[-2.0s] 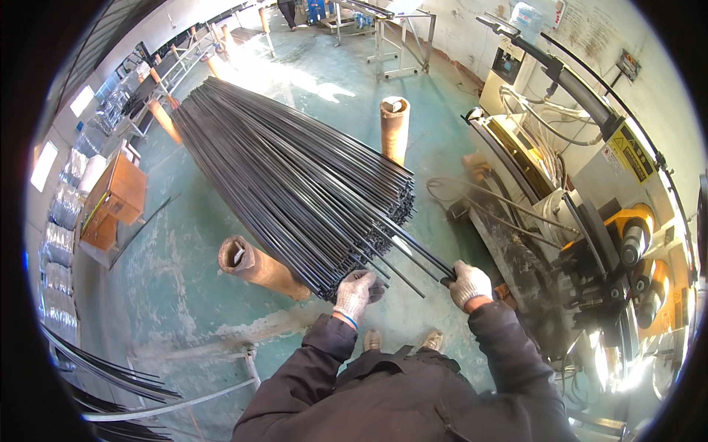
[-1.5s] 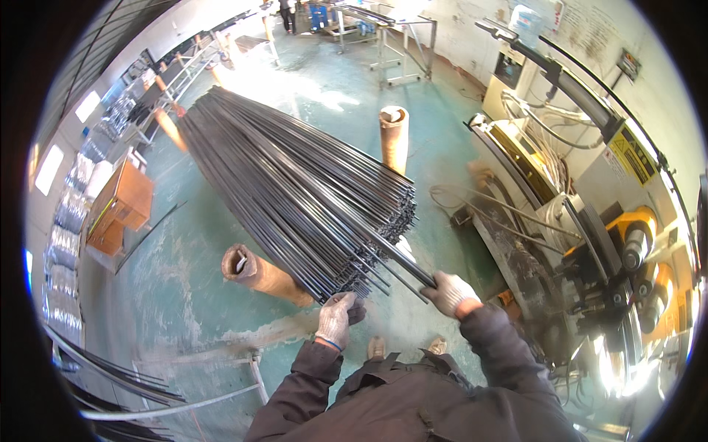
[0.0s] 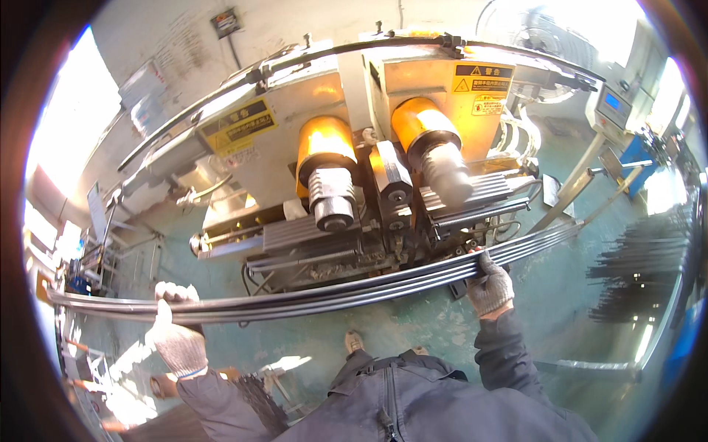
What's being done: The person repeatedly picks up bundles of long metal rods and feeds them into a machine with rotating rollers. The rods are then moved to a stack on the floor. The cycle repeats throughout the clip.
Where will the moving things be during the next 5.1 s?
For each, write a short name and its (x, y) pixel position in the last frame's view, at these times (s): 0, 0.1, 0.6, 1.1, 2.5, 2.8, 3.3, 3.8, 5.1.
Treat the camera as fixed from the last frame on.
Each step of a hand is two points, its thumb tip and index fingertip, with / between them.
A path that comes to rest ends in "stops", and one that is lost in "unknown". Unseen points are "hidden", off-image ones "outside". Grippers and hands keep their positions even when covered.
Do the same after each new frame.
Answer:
bundle of long dark metal rods: (354, 293) (342, 274) (378, 218) (380, 222) (304, 221) (296, 225) (200, 236) (169, 238) (376, 204)
left hand: (162, 301)/(164, 288) (163, 281)/(170, 278) (211, 244)/(222, 241) (222, 236)/(233, 235) (232, 248)/(239, 244) (229, 241)/(240, 233) (149, 267)/(158, 260) (135, 269)/(140, 265) (259, 303)/(258, 294)
right hand: (486, 252)/(480, 248) (465, 241)/(457, 240) (415, 204)/(409, 204) (412, 211)/(415, 209) (437, 277)/(440, 272) (426, 279)/(426, 260) (406, 297)/(409, 303) (397, 331)/(398, 334) (428, 303)/(430, 304)

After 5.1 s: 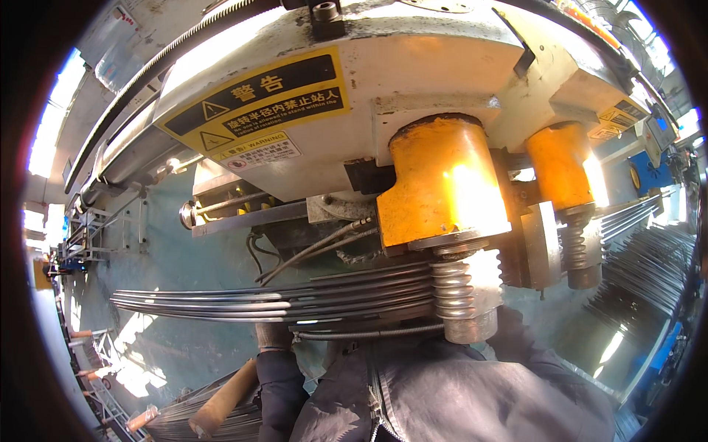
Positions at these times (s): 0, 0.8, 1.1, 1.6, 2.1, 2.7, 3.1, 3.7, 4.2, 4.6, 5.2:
bundle of long dark metal rods: (420, 291) (420, 291) (420, 291) (427, 223) (461, 263) (455, 256) (463, 251) (464, 260) (465, 237) (450, 223) (413, 216)
left hand: (287, 312)/(284, 302) (282, 295)/(284, 285) (223, 275)/(215, 264) (111, 327)/(102, 287) unknown
right hand: (464, 293)/(466, 293) (517, 327)/(517, 327) (604, 261)/(607, 258) (644, 187)/(658, 179) unknown

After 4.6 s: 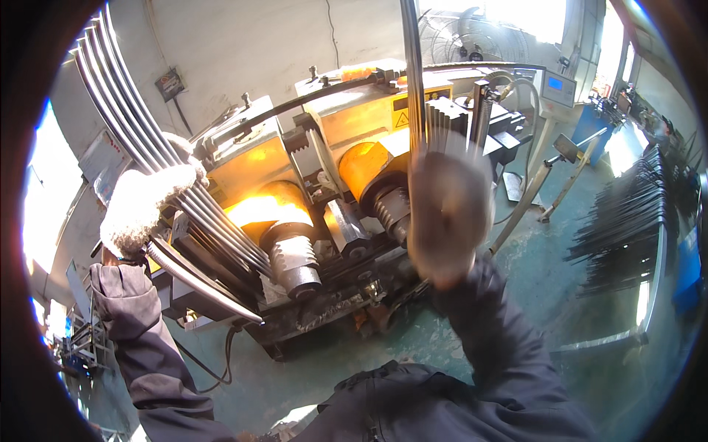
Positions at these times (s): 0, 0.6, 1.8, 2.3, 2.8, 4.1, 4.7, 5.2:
bundle of long dark metal rods: (337, 260) (355, 260) (609, 376) (646, 291) hidden hidden hidden hidden
left hand: (184, 174)/(186, 153) (176, 180)/(178, 156) (350, 412)/(360, 403) (464, 411)/(460, 402) outside unknown
right hand: (411, 178)/(429, 156) (370, 247)/(372, 241) (614, 364)/(618, 362) (656, 293)/(653, 294) (575, 350)/(577, 346) outside outside outside

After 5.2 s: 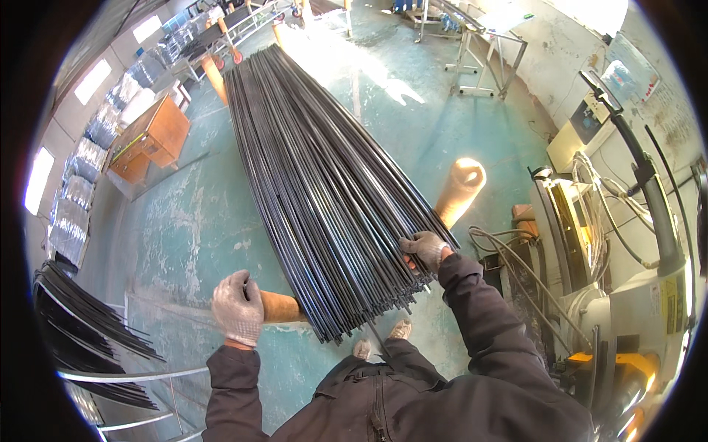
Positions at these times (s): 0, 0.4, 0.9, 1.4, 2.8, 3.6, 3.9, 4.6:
bundle of long dark metal rods: (354, 171) (366, 240) (418, 368) (552, 417) (590, 410) (589, 409) (569, 392) (587, 406)
left hand: (251, 283)/(246, 275) (356, 299)/(358, 298) (416, 302)/(418, 309) (608, 345)/(609, 332) (607, 272)/(601, 277) (611, 277)/(609, 287) (600, 246)/(599, 253) (600, 270)/(599, 279)
right hand: (400, 242)/(404, 251) (437, 395)/(446, 402) outside outside (588, 433)/(586, 423) (580, 433)/(573, 423) outside/(569, 432) (589, 429)/(582, 420)

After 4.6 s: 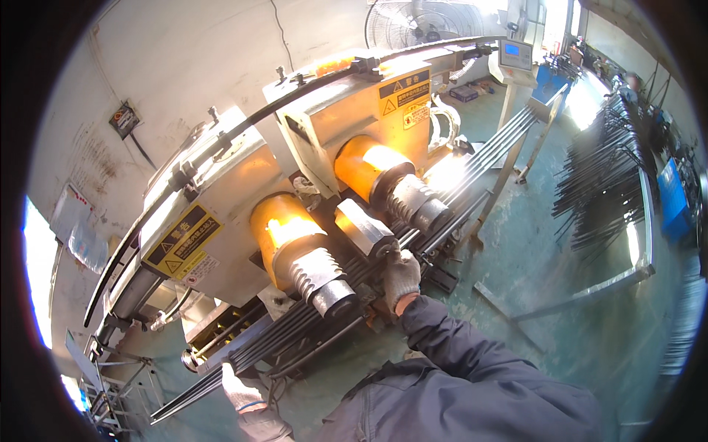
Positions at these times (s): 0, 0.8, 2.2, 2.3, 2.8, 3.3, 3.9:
bundle of long dark metal rods: (363, 270) (325, 301) (315, 315) (338, 301) (325, 307) stops
left hand: (222, 361)/(231, 350) (196, 387)/(198, 378) (151, 415)/(157, 409) (151, 417)/(157, 409) (208, 426)/(209, 421) (281, 394)/(276, 391) (271, 396)/(268, 396)
right hand: (391, 241)/(383, 258) (455, 317)/(465, 298) (435, 358)/(442, 363) (435, 362)/(445, 364) (426, 341)/(434, 343) (427, 312)/(429, 313) (487, 287)/(490, 287)

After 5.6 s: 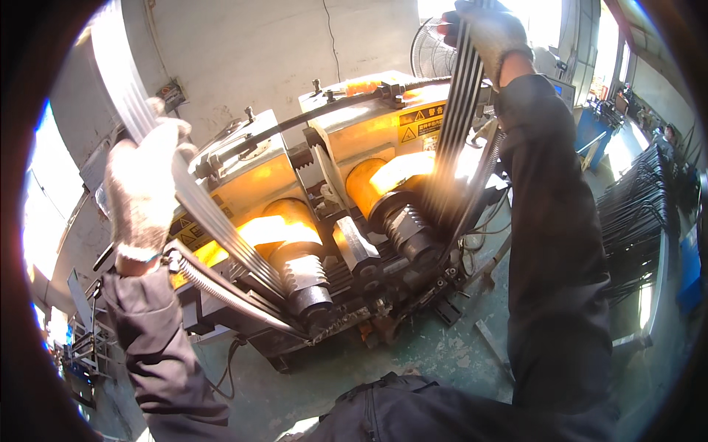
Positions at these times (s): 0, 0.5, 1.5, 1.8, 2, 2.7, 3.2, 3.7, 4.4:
bundle of long dark metal rods: (360, 285) (353, 295) (352, 293) (354, 291) (351, 286) (355, 279) (354, 283) (414, 333) (662, 329)
left hand: (165, 129)/(163, 112) (193, 126)/(192, 107) (193, 125)/(192, 109) (188, 149)/(186, 133) (200, 178)/(200, 160) (188, 190)/(188, 164) (185, 192)/(185, 173) (154, 333)/(151, 308) (452, 425)/(455, 417)
right hand: (455, 1)/(453, 8) (382, 10)/(389, 12) (383, 7)/(375, 3) (394, 7)/(402, 11) (406, 27)/(412, 36) (405, 284)/(408, 279) (375, 268)/(372, 255) (417, 301)/(409, 301) (662, 327)/(666, 321)

